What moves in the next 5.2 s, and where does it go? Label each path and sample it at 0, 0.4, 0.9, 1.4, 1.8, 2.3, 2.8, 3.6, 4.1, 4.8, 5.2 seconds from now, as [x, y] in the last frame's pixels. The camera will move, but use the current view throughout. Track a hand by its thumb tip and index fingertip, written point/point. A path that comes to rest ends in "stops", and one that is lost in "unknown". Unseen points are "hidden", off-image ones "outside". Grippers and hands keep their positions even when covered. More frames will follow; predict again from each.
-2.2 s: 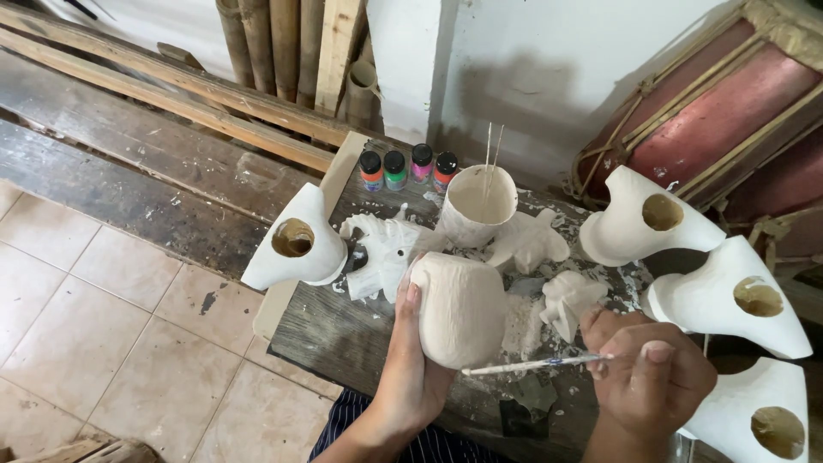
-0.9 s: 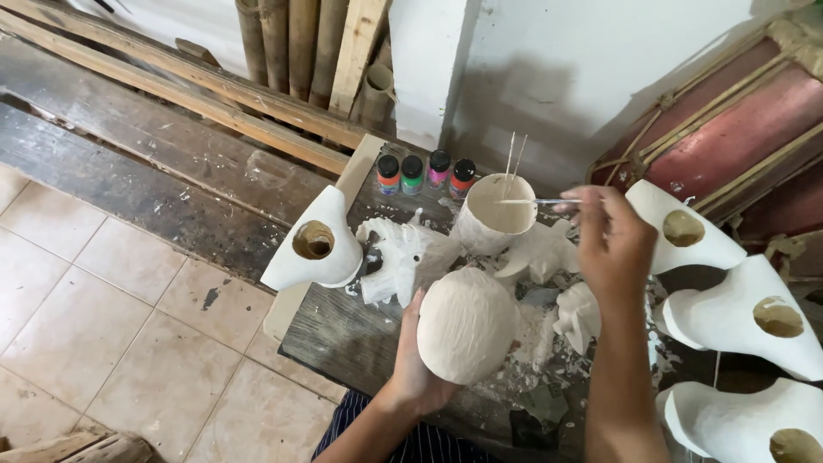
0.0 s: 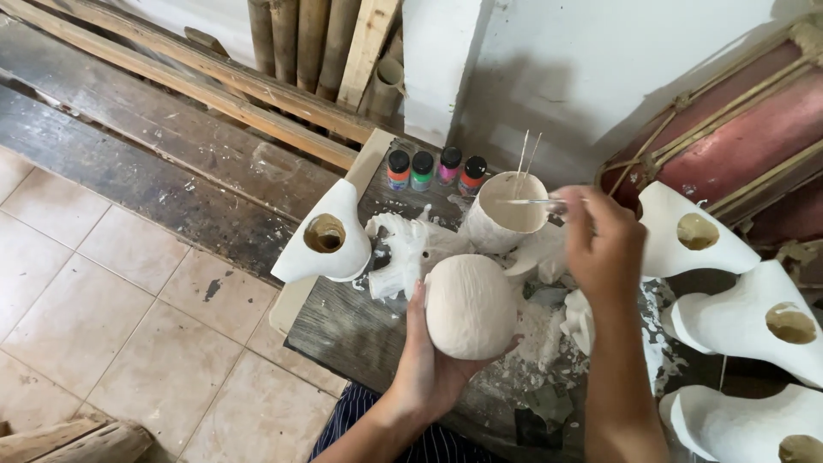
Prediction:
white sculpted puppet head: [471, 306] [478, 306] [492, 313] [493, 320] [490, 320] [488, 318] [488, 318] [490, 323] [493, 332] stops
thin paintbrush: [547, 202] [599, 339] [587, 332] [589, 363] [590, 338] [581, 353] [595, 350] [601, 362] [593, 347] [585, 344] [590, 314]
left hand: [418, 285]/[470, 273] [429, 289]/[472, 276] [440, 291]/[486, 278] [443, 295]/[476, 279] [442, 295]/[463, 272] [440, 293]/[459, 281] [435, 293]/[491, 284] [433, 293]/[498, 286] [437, 307]/[463, 273] [439, 312]/[446, 269] [438, 312]/[450, 270]
right hand: [574, 200]/[565, 196] [712, 334]/[666, 337] [691, 339]/[644, 341] [695, 343]/[653, 354] [693, 334]/[648, 337] [683, 338]/[640, 345] [706, 359]/[663, 363] [713, 352]/[673, 358] [700, 325]/[657, 332] [697, 329]/[658, 337] [700, 324]/[660, 328]

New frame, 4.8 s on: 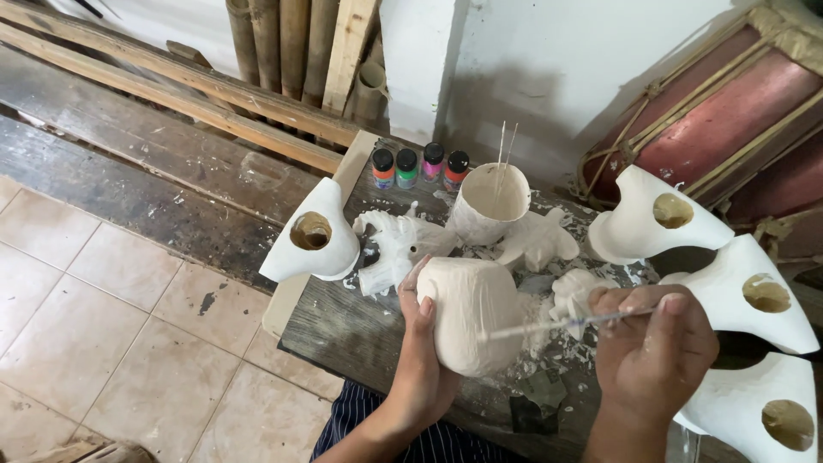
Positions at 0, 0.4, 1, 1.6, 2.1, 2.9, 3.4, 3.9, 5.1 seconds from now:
thin paintbrush: [568, 323] [571, 293] [578, 315] [578, 318] [569, 341] [575, 324] [584, 301] [572, 351] [569, 336]
left hand: [423, 300]/[431, 260] [422, 301]/[434, 260] [415, 295]/[443, 262] [412, 291]/[462, 269] [424, 302]/[436, 261] [436, 302]/[435, 257] [448, 309]/[425, 259] [444, 304]/[420, 258] [450, 302]/[417, 260]
right hand: [673, 299]/[638, 310] [675, 294]/[639, 302] [676, 296]/[635, 304] [674, 295]/[635, 304] [662, 293]/[624, 310] [676, 300]/[637, 311] [687, 304]/[642, 312] [680, 325]/[637, 338] [681, 339]/[629, 342]

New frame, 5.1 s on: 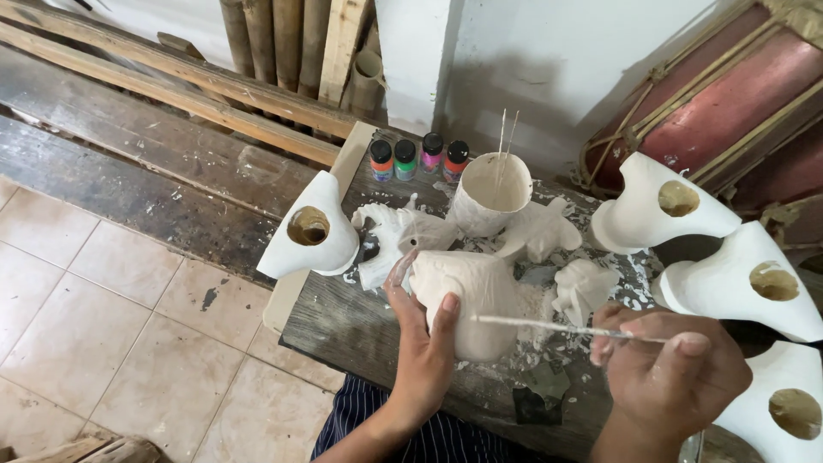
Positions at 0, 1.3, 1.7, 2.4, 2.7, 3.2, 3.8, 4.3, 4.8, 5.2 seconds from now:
white sculpted puppet head: [465, 304] [489, 326] [514, 329] [510, 337] [528, 339] [576, 376] [573, 411] [544, 375] [609, 366] [622, 340]
thin paintbrush: [572, 329] [728, 454] outside outside outside outside outside outside outside outside
left hand: [450, 297]/[416, 254] [506, 351]/[427, 277] [543, 367]/[470, 286] [542, 371]/[509, 299] [553, 377]/[510, 291] [516, 337]/[589, 350] [535, 415]/[560, 360] [538, 419]/[527, 333] [620, 415]/[587, 323] [633, 384]/[589, 296]
right hand: [687, 332]/[633, 335] outside outside outside outside outside outside outside outside outside

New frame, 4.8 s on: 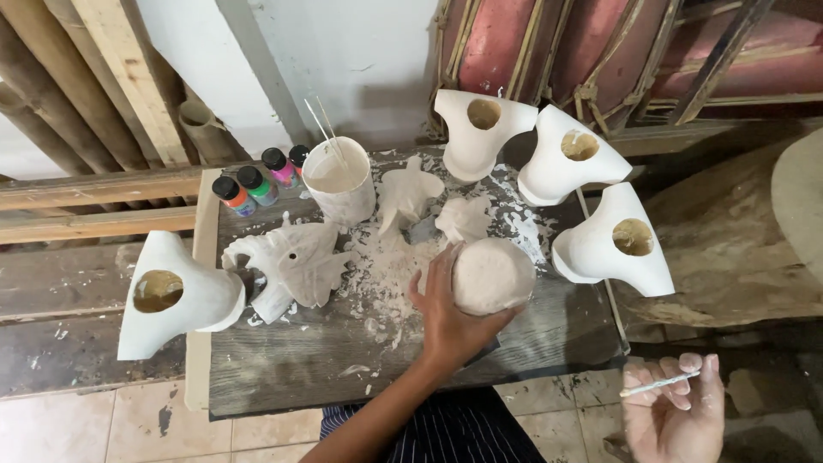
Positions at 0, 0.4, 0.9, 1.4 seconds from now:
white sculpted puppet head: [491, 277] [499, 250] [515, 235] [512, 246]
thin paintbrush: [660, 383] [661, 380] [668, 378] [657, 364]
left hand: [518, 311]/[458, 249] [525, 281]/[456, 226] [532, 265]/[473, 219] [523, 286]/[463, 228]
right hand: [714, 357]/[691, 371] [716, 353]/[696, 368] [729, 355]/[704, 366] [717, 338]/[693, 352]

